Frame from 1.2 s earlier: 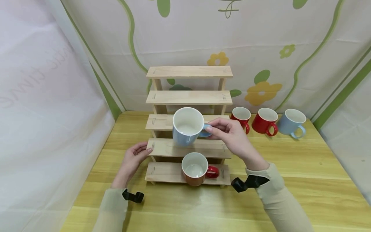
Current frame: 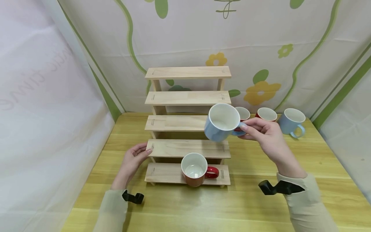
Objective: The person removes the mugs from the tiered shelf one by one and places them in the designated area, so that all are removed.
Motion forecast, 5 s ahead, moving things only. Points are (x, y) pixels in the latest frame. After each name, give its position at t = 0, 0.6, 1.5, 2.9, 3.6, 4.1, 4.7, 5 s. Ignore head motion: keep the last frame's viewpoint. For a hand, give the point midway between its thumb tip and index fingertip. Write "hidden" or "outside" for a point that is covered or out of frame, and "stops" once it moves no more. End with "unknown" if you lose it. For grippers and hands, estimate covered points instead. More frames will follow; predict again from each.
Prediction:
light blue mug: (222, 122) (242, 120) (270, 118) (260, 137) (258, 140) stops
right hand: (242, 127) (263, 127) (292, 127) (275, 144) (271, 149) (272, 149) (261, 139) (241, 148)

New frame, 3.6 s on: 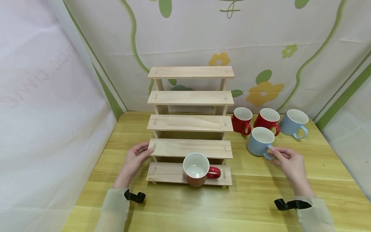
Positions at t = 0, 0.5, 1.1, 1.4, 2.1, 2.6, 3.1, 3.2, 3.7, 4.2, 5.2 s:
red mug: (197, 169) (197, 169) (197, 169) (197, 169) (196, 169) (196, 169) (198, 169) (199, 167) (226, 149) (282, 127) (291, 140)
right hand: (273, 150) (275, 150) (264, 140) (243, 149) (214, 173) (211, 172) (214, 172) (217, 171) (249, 156) (308, 140) (308, 149)

